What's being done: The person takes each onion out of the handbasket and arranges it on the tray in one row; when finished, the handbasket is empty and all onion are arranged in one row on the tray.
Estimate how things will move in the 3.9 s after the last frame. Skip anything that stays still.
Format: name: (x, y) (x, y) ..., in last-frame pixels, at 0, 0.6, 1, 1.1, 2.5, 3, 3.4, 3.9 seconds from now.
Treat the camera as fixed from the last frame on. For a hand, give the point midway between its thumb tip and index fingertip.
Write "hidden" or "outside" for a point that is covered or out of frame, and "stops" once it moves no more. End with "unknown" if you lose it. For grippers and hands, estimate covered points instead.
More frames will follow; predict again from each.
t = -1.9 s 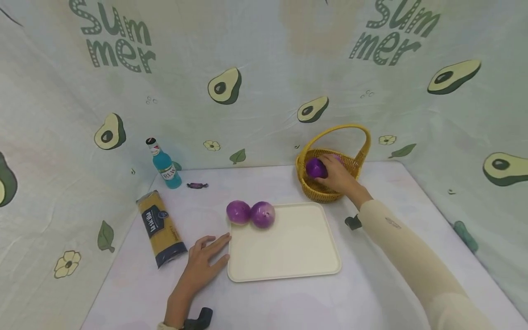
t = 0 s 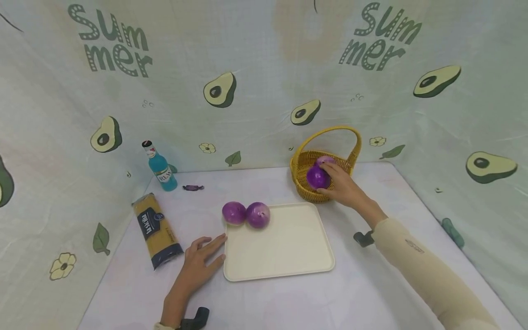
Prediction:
dark purple onion: (318, 178) (315, 182) (311, 187) (311, 188) (295, 201) (289, 204) (286, 207) (284, 210)
right hand: (322, 179) (319, 185) (315, 189) (315, 190) (298, 205) (293, 207) (289, 210) (287, 212)

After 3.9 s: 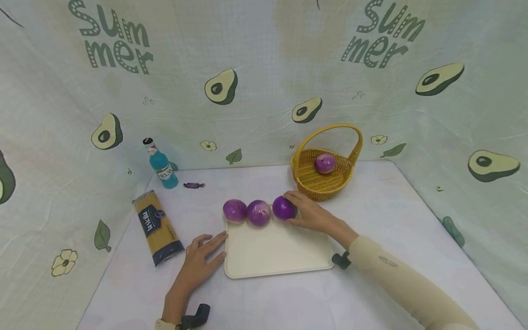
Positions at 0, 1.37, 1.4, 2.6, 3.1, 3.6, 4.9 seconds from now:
right hand: (288, 211) (291, 208) (292, 207) (321, 181) (324, 177) (328, 172) (328, 166)

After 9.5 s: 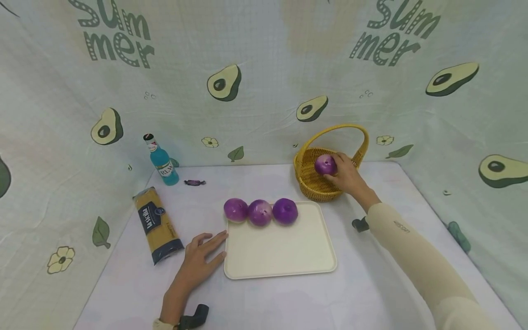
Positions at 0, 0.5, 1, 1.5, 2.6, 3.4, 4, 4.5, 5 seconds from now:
light purple onion with a whitish top: (326, 165) (326, 167) (326, 167) (326, 167) (326, 170) (325, 173) (324, 175) (323, 179) (322, 182)
right hand: (332, 166) (332, 167) (333, 167) (332, 169) (332, 172) (331, 176) (329, 177) (328, 181) (327, 185)

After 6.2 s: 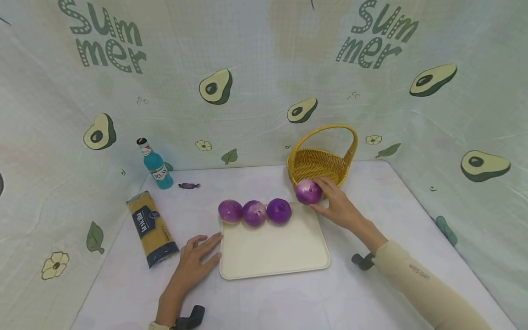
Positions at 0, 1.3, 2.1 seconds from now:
light purple onion with a whitish top: (309, 192) (306, 201) (304, 206)
right hand: (314, 195) (311, 203) (309, 208)

